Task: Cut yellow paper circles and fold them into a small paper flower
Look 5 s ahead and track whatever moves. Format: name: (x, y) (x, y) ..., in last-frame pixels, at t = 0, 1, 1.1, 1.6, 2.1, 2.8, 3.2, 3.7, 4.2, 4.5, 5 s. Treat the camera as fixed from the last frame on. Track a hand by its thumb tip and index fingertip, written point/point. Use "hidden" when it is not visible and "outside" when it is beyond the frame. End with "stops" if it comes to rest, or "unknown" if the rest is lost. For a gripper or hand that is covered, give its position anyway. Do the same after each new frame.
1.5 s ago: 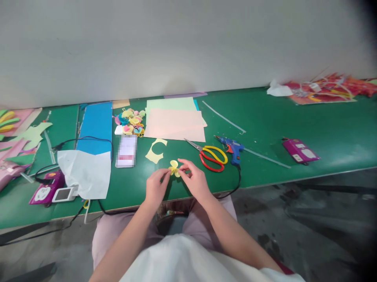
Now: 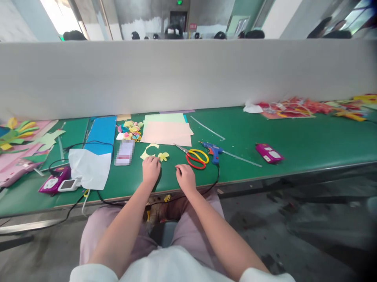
small yellow paper flower: (164, 157) (165, 156) (164, 157) (161, 154) (159, 155) (148, 151) (144, 153) (157, 164) (155, 162) stops
left hand: (162, 160)/(159, 155) (161, 154)/(161, 153) (160, 154)/(162, 154) (160, 155)/(160, 156) (158, 156)/(159, 157) (147, 151)/(147, 151) (142, 153)/(143, 153) (154, 164)/(158, 162) (148, 159)/(153, 158) (147, 155)/(151, 154) (149, 155)/(152, 153)
right hand: (175, 168)/(175, 163) (167, 152)/(168, 149) (167, 152)/(167, 150) (166, 154)/(163, 155) (162, 155)/(161, 156) (166, 154)/(164, 154) (183, 150)/(182, 150) (166, 150)/(166, 150) (156, 146)/(157, 144) (155, 146)/(156, 143) (153, 148)/(154, 146)

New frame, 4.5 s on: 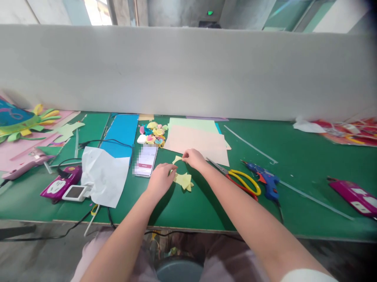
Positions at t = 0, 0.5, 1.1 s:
left hand: (174, 169)/(178, 169) (176, 169)/(179, 167) (175, 162)/(174, 155)

